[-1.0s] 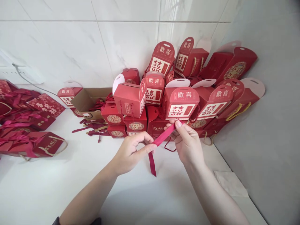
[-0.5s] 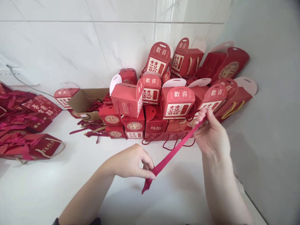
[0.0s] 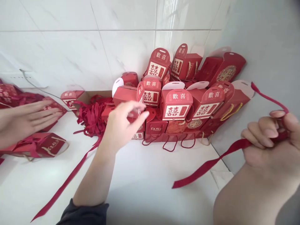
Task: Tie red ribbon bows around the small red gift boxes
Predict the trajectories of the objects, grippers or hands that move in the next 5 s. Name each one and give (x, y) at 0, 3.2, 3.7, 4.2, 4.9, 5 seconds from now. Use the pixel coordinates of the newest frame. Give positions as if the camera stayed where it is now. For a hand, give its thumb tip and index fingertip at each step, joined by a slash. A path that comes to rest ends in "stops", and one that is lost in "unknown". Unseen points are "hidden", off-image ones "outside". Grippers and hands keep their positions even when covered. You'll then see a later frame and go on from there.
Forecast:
red satin ribbon: (234, 148) hidden (205, 145) (204, 142) (188, 166) (189, 168)
small red gift box with cord handles: (127, 97) (127, 97) (127, 97) (127, 97) (153, 153) (153, 154)
bunch of red ribbons: (93, 116) hidden hidden (99, 103) (100, 108) (100, 108)

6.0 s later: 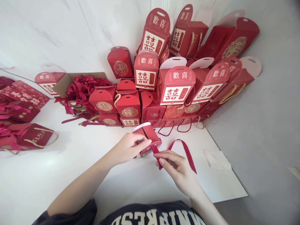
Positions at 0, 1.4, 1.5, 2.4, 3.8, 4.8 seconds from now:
red satin ribbon: (177, 141) (148, 139) (147, 137) (184, 150) (129, 123) (146, 140)
small red gift box with cord handles: (148, 139) (148, 140) (148, 139) (144, 141) (145, 142) (145, 145)
left hand: (151, 141)/(148, 151) (142, 127)/(142, 133) (139, 125)/(139, 131) (139, 127)/(134, 136) (108, 112)/(108, 113) (137, 134)/(131, 140)
right hand: (160, 160)/(154, 157) (163, 156)/(157, 155) (163, 151)/(157, 149) (148, 131)/(144, 132) (157, 136)/(153, 136) (160, 149)/(162, 155)

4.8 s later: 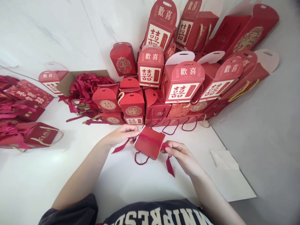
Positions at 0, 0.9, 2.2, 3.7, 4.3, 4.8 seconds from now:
red satin ribbon: (151, 139) (152, 142) (157, 139) (154, 115) (157, 117) (162, 117)
left hand: (141, 133)/(136, 139) (146, 141)/(138, 145) (142, 138)/(135, 143) (159, 98)/(153, 96) (167, 101)/(158, 91) (150, 140)/(164, 130)
right hand: (165, 148)/(167, 154) (153, 146)/(149, 136) (165, 139)/(170, 144) (158, 107)/(155, 107) (169, 97)/(169, 101) (174, 94)/(180, 104)

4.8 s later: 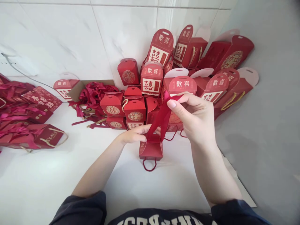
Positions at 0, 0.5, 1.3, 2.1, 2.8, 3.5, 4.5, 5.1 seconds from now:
red satin ribbon: (160, 119) (161, 118) (163, 119) (156, 143) (153, 139) (173, 136) (158, 132) (157, 137)
small red gift box with cord handles: (151, 148) (153, 149) (156, 154) stops
left hand: (150, 142)/(163, 133) (155, 151)/(158, 139) (157, 151)/(158, 150) (158, 151)/(155, 152) stops
right hand: (169, 101)/(174, 109) (168, 97)/(174, 107) (171, 95)/(176, 105) (165, 143)/(160, 143) (155, 145)/(152, 145) (189, 131)/(188, 133) (165, 138)/(158, 133) (163, 144)/(159, 147)

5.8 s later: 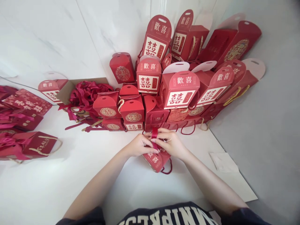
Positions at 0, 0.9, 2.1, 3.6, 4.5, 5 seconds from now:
red satin ribbon: (155, 137) (163, 145) (159, 147) (141, 161) (154, 151) (155, 165)
left hand: (159, 154)/(158, 154) (160, 151)/(160, 153) (161, 156)/(161, 156) (157, 151)/(158, 152) (157, 152)/(158, 154) (151, 150)/(154, 149)
right hand: (153, 140)/(153, 146) (175, 149)/(182, 152) (159, 152)/(159, 148) (165, 155)/(162, 154) (166, 147)/(160, 144) (158, 148)/(155, 148)

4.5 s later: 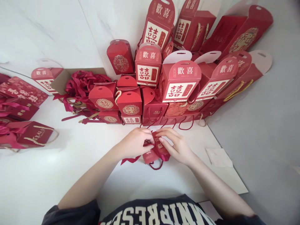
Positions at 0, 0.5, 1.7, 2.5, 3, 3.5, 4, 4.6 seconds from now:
red satin ribbon: (149, 144) (150, 158) (150, 155) (149, 151) (168, 139) (157, 143) (151, 142) (149, 146)
small red gift box with cord handles: (155, 149) (151, 149) (151, 149) (152, 148) (152, 149) (152, 148) (150, 148) (149, 149)
left hand: (152, 146)/(153, 147) (147, 144)/(150, 142) (148, 145)/(152, 143) (148, 145)/(151, 143) (148, 144)/(151, 144) (147, 145)/(152, 144) (141, 141)/(141, 143) (138, 146)/(132, 152)
right hand: (161, 140)/(156, 138) (154, 141)/(151, 141) (158, 143)/(151, 140) (161, 140)/(157, 136) (184, 137)/(177, 130) (159, 139)/(161, 148) (158, 141)/(162, 145) (162, 143)/(165, 148)

